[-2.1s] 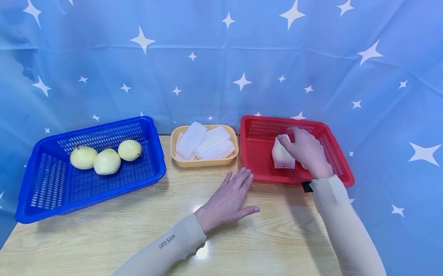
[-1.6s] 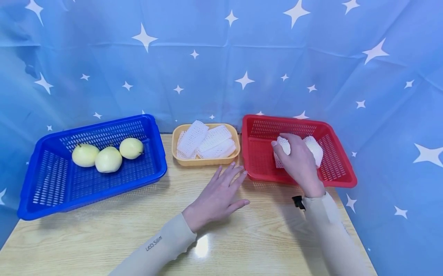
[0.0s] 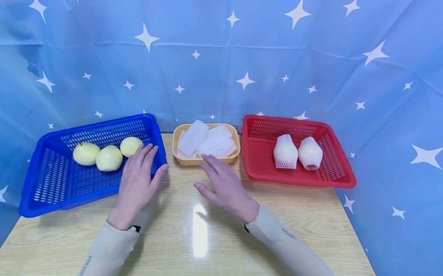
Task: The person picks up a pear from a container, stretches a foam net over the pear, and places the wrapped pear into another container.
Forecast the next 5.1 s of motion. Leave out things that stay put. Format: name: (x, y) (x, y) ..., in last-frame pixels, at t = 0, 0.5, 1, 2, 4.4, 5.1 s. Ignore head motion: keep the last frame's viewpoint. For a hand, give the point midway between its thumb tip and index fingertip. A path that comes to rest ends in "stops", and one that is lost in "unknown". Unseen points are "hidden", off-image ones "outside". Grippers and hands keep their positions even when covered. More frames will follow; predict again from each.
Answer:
pale yellow pear: (109, 159) (109, 159) (109, 159) (109, 159) (106, 150) (113, 138)
left hand: (166, 156) (152, 154) (147, 150) (122, 131) (113, 145) (122, 136)
right hand: (202, 174) (172, 181) (164, 182) unknown

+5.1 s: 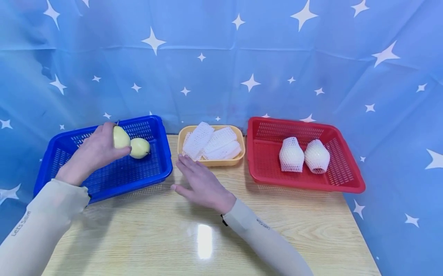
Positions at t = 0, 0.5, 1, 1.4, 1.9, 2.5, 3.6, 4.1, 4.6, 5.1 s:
pale yellow pear: (120, 139) (137, 142) (164, 158) (186, 173) (202, 183) (209, 187) (210, 191) stops
white foam net sleeve: (198, 140) (198, 140) (198, 140) (198, 140) (198, 140) (198, 140) (198, 140) (199, 138) (200, 132) (209, 133)
left hand: (129, 137) (146, 138) (173, 153) (197, 170) (212, 183) (216, 186) (209, 164) (209, 155) (207, 151) (208, 161)
right hand: (180, 174) (203, 164) (216, 167) (220, 171) (219, 177) (218, 184) (220, 188) (226, 185) (228, 183) (232, 175)

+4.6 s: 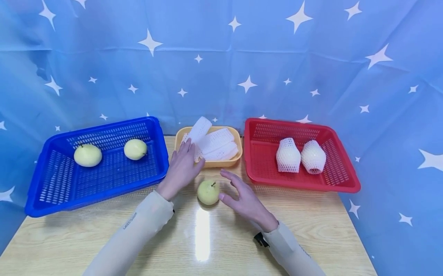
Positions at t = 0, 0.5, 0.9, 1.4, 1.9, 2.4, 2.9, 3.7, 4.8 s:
white foam net sleeve: (197, 133) (206, 134) (201, 154) (204, 167) (202, 171) (202, 176) (205, 179) (216, 185) (208, 186)
left hand: (204, 152) (205, 162) (199, 174) (196, 181) (194, 183) (190, 176) (195, 155) (207, 169) (199, 170)
right hand: (225, 184) (229, 176) (235, 161) (224, 153) (219, 156) (220, 159) (220, 162) (219, 165) (223, 162)

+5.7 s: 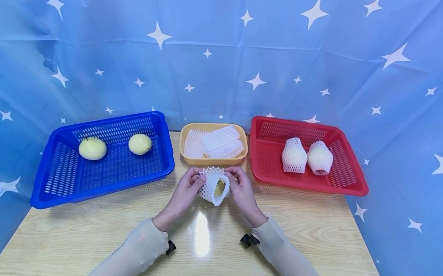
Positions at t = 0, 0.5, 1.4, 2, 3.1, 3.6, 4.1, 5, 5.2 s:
left hand: (210, 177) (209, 179) (206, 181) (205, 182) (204, 185) (204, 188) (209, 186) (218, 189) (217, 188)
right hand: (230, 173) (230, 176) (231, 179) (230, 179) (230, 185) (229, 186) (230, 186) (223, 192) (223, 191)

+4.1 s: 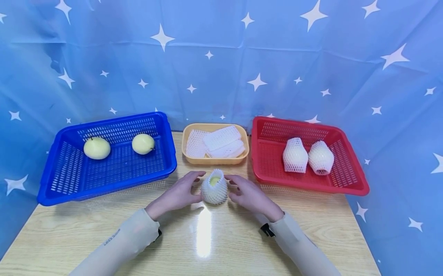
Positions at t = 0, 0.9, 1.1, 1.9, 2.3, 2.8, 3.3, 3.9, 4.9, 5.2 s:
pale yellow pear: (215, 190) (215, 189) (214, 188) (213, 178) (212, 178) (210, 174) (209, 172) (219, 175) (221, 170) (222, 171)
white foam net sleeve: (215, 189) (215, 188) (214, 187) (212, 177) (211, 177) (210, 173) (209, 171) (219, 174) (221, 170) (221, 171)
left hand: (210, 185) (219, 188) (219, 187) (214, 175) (213, 174) (215, 173) (213, 170) (216, 172) (216, 177) (218, 185)
right hand: (231, 185) (224, 191) (225, 190) (228, 182) (227, 183) (230, 182) (229, 186) (232, 166) (234, 159) (234, 160)

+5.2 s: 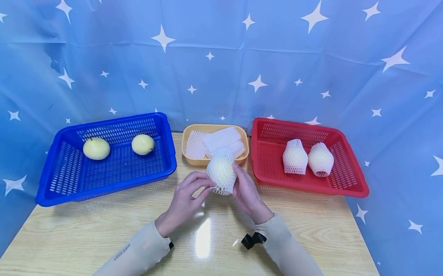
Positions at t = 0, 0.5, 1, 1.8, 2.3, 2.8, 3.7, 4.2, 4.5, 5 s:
pale yellow pear: (221, 172) (223, 170) (238, 164) (286, 150) (291, 136) (281, 138) (271, 152) stops
white foam net sleeve: (221, 172) (223, 170) (238, 164) (286, 149) (291, 135) (281, 137) (271, 152) stops
left hand: (218, 186) (220, 185) (220, 174) (261, 189) (263, 191) unknown
right hand: (234, 161) (233, 162) (249, 159) (298, 144) (299, 130) (282, 138) (271, 149) (277, 146) (283, 140) (289, 140)

